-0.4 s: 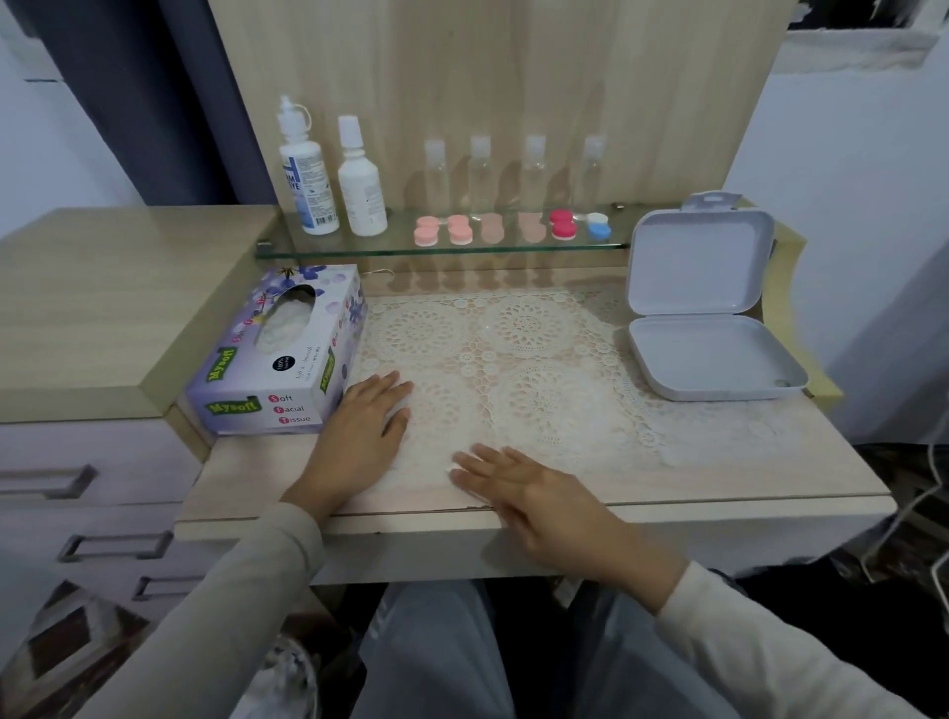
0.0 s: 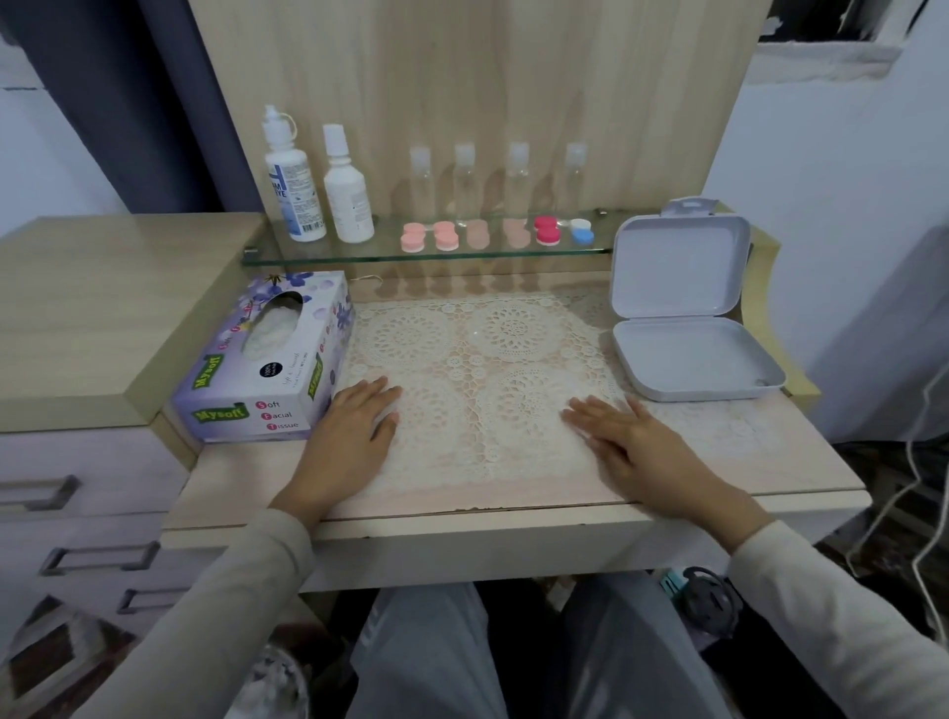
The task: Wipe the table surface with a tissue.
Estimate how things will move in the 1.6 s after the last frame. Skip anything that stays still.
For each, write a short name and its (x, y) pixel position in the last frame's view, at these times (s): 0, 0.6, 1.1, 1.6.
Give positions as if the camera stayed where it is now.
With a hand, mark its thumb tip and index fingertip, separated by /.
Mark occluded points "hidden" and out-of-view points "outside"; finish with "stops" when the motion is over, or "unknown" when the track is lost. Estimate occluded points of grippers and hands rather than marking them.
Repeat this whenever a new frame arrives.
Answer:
white tissue: hidden (443, 451) (231, 702) (193, 696)
left hand: (393, 408)/(400, 377) (385, 433)/(393, 429) outside outside
right hand: (589, 433)/(558, 405) (464, 447)/(439, 444) (226, 667)/(217, 680) (216, 675)/(201, 685)

